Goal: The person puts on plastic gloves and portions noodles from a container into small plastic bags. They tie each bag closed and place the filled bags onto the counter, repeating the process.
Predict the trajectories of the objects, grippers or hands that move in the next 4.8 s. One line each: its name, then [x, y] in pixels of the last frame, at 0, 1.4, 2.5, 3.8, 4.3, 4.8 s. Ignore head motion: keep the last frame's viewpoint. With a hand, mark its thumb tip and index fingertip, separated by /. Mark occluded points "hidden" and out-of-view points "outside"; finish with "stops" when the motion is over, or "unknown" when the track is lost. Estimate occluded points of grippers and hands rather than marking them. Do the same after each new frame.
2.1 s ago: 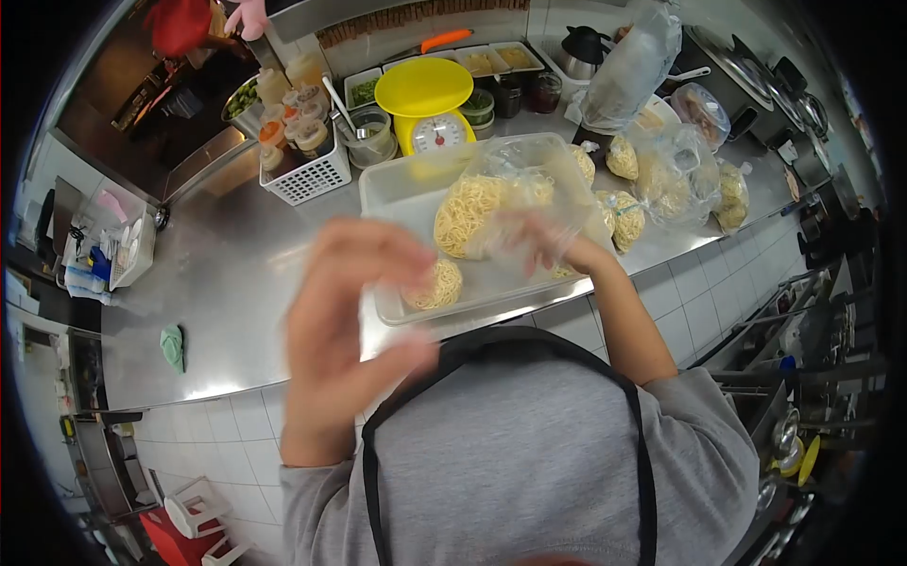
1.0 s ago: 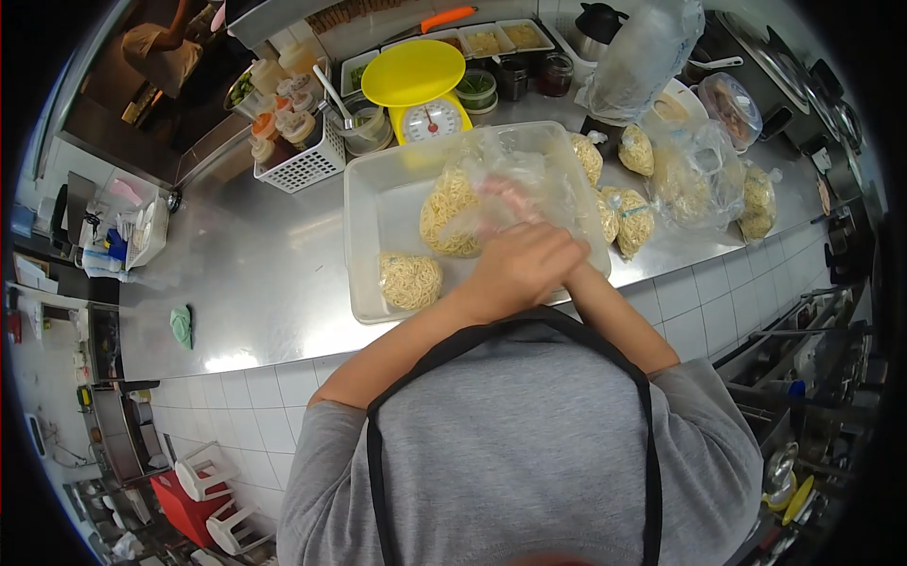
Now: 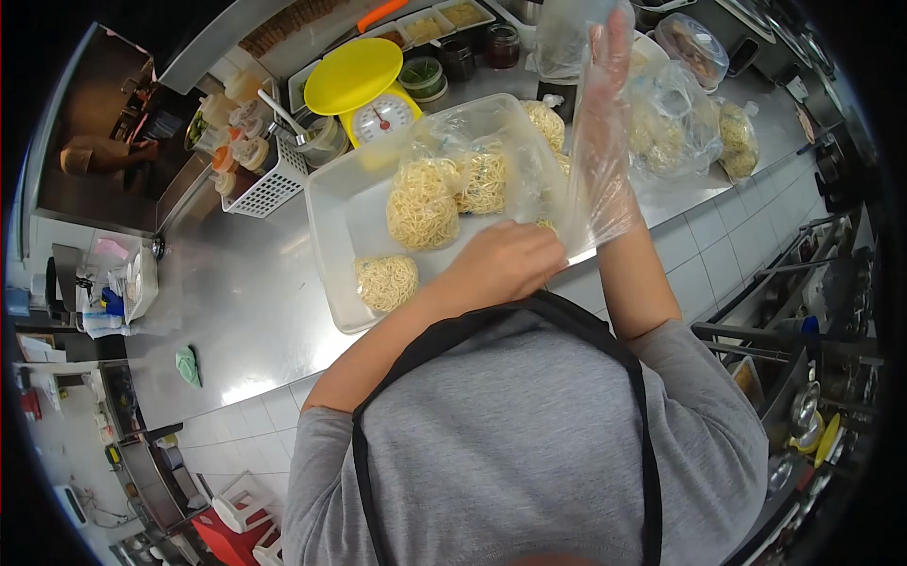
clear plastic bag of noodles: [422, 207] [422, 207] [422, 207] [399, 212] [404, 234] [400, 223]
left hand: [557, 258]/[544, 250] [454, 188]/[460, 162] [265, 174]/[301, 96] [342, 166]/[343, 139] [362, 195]/[370, 179] [368, 195]/[358, 168]
right hand: [620, 62]/[618, 21] [482, 178]/[477, 159] [431, 261]/[433, 251] [439, 168]/[437, 158] [413, 214]/[412, 203] [381, 158]/[346, 143]

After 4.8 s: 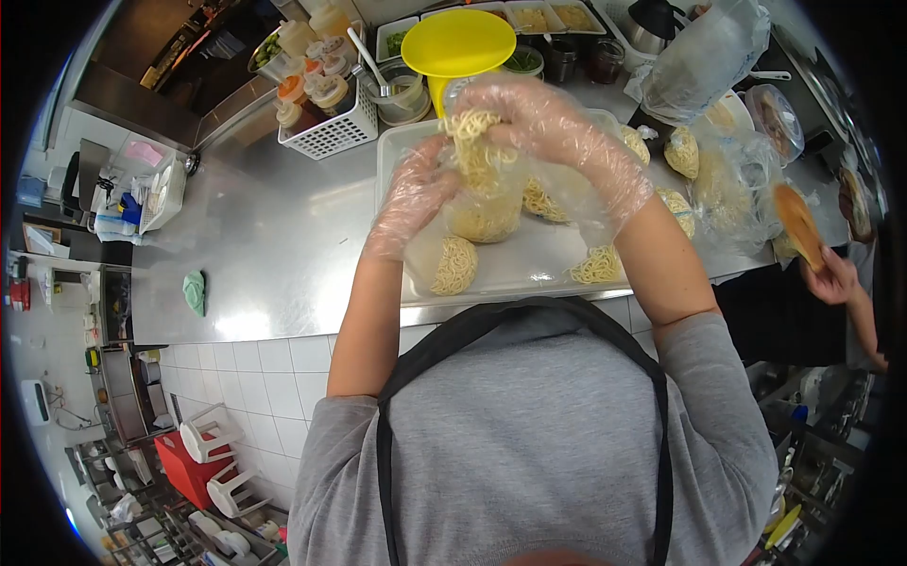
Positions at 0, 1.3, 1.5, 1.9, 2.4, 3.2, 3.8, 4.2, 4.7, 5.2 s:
clear plastic bag of noodles: [483, 209] [476, 205] [473, 204] [492, 206] [501, 216] [489, 210] [481, 58] [474, 21] stops
handful of loose noodles: [473, 139] [556, 70] [512, 201] [537, 244] stops
left hand: [461, 171]/[454, 140] [423, 176]/[425, 143] [434, 175]/[441, 146] [451, 173]/[467, 160] [491, 213]/[495, 180] [446, 214]/[451, 168] outside outside outside outside
right hand: [489, 138]/[457, 111] [557, 107]/[526, 70] [521, 203]/[508, 175] [502, 189]/[490, 148] [512, 158]/[511, 152] [526, 206]/[518, 187] stops

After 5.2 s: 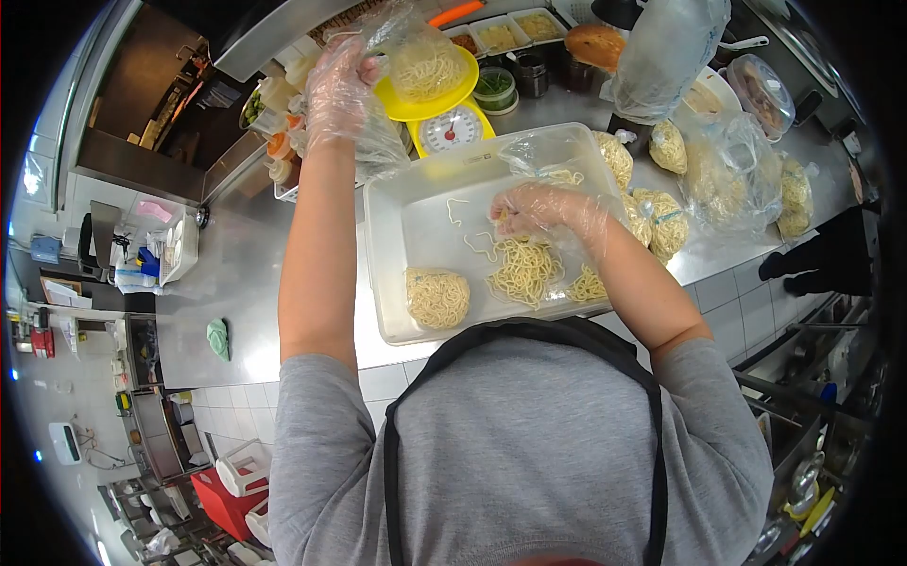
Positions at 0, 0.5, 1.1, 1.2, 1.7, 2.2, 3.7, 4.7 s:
left hand: [358, 37]/[353, 33] [386, 54]/[370, 29] [409, 57]/[393, 36] [419, 54]/[406, 42] [415, 48]/[401, 35] [406, 44]/[384, 29] [428, 55]/[407, 33] [410, 48]/[400, 13]
right hand: [503, 232]/[501, 215] [386, 35]/[383, 17] [393, 32]/[389, 23] [380, 21]/[383, 21] outside [522, 184]/[512, 166] outside [428, 75]/[431, 62]

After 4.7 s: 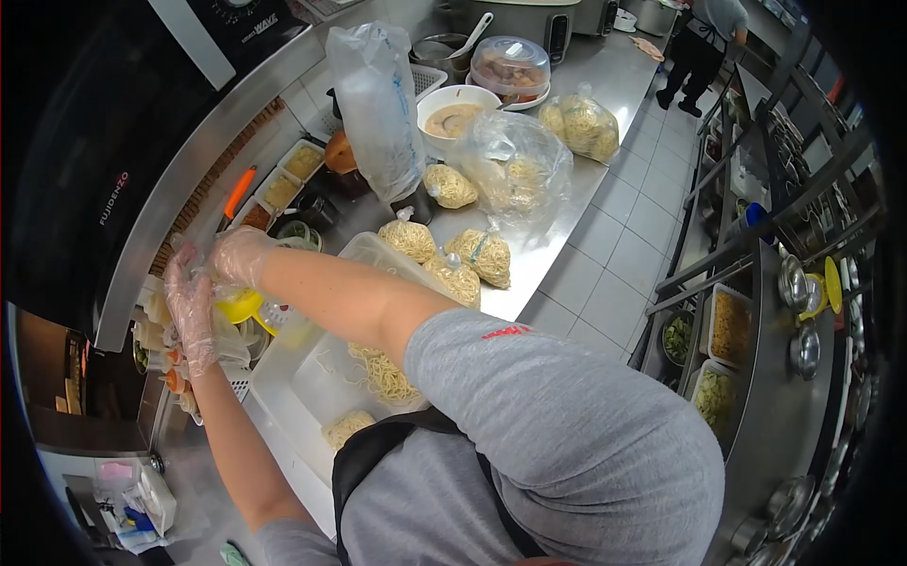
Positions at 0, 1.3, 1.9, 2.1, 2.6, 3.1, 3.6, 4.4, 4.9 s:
clear plastic bag of noodles: [220, 283] [230, 259] [228, 274] [241, 266] [233, 262] [231, 266] [240, 300] [347, 409] [339, 405]
left hand: [207, 268]/[187, 241] [222, 267]/[198, 243] [225, 274]/[200, 248] [229, 279]/[206, 253] [221, 271]/[199, 248] [216, 270]/[188, 249] [169, 266]/[173, 254] [277, 406]/[272, 406] [271, 410]/[267, 410]
right hand: [233, 278]/[231, 265] [293, 260]/[296, 251] [223, 260]/[221, 244] [211, 247]/[210, 249] [250, 213]/[228, 202] [350, 342]/[333, 335] [321, 331]/[289, 296] [358, 386]/[332, 369] [332, 389]/[311, 362]

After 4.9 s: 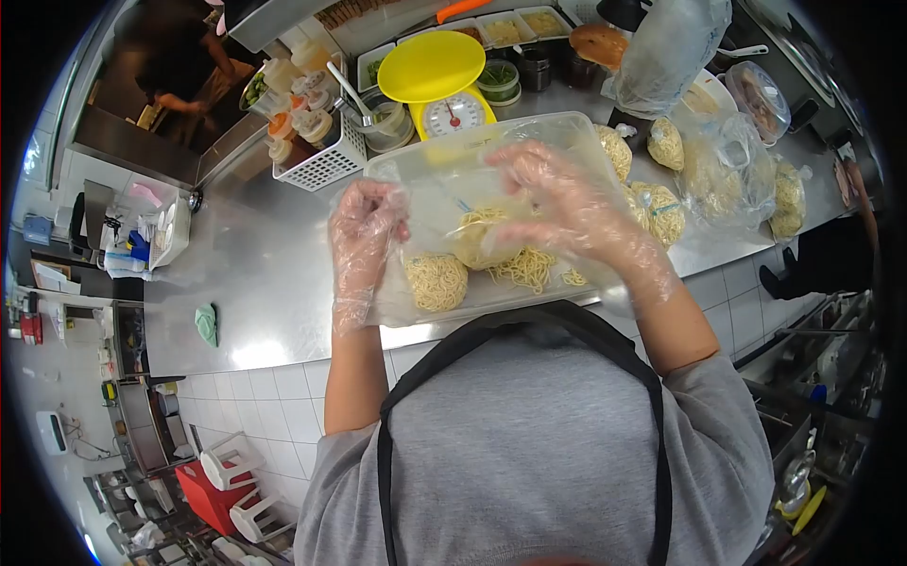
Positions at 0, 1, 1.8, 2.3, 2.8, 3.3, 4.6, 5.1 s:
clear plastic bag of noodles: [486, 238] [504, 264] [503, 221] [504, 158] [507, 174] [515, 172] [509, 164] [528, 236]
left hand: [408, 194]/[401, 192] [514, 224]/[515, 209] [503, 225]/[498, 184] [455, 163]/[457, 149] [519, 158]/[495, 113] [507, 181]/[498, 151] [461, 161]/[455, 163] [516, 213]/[505, 213]
right hand: [502, 217]/[501, 176] [502, 213]/[487, 190] [507, 191]/[480, 175] [483, 189]/[498, 115] [508, 180]/[497, 87] [498, 168]/[507, 131] [477, 211]/[472, 201] [524, 200]/[514, 201]

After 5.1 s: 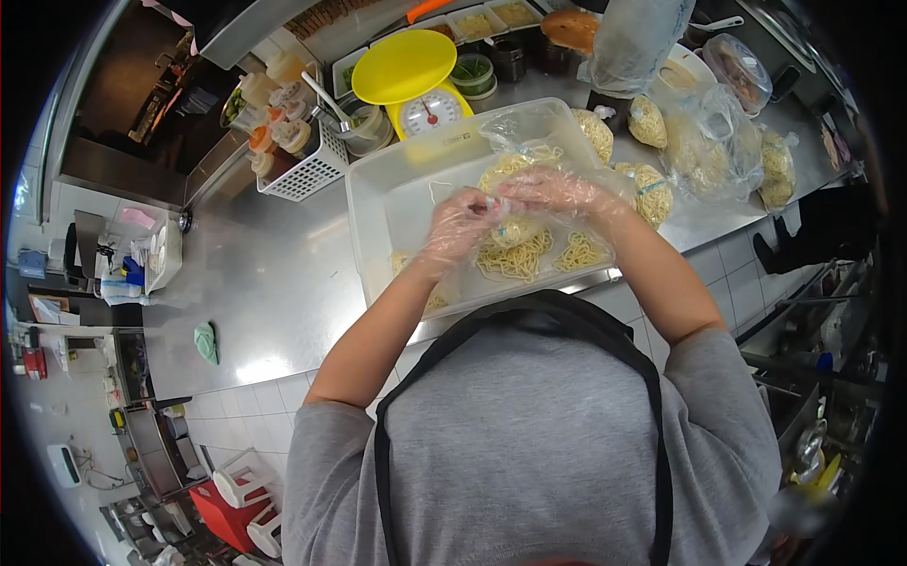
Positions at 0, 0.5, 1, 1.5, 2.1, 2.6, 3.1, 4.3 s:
clear plastic bag of noodles: [513, 226] [518, 239] [511, 246] [507, 245] [503, 223] [627, 121] [665, 92] [650, 94]
left hand: [499, 204]/[488, 205] [503, 215]/[496, 212] [489, 204]/[480, 202] [495, 201]/[483, 200] [482, 199]/[473, 194] [493, 196]/[484, 145] [438, 230]/[422, 194] [390, 256]/[382, 246]
right hand: [505, 190]/[495, 192] [504, 206]/[495, 196] [494, 216]/[496, 208] [493, 211]/[494, 203] [486, 241]/[484, 185] [626, 152]/[647, 108] [661, 98]/[665, 78] [615, 254]/[617, 240]

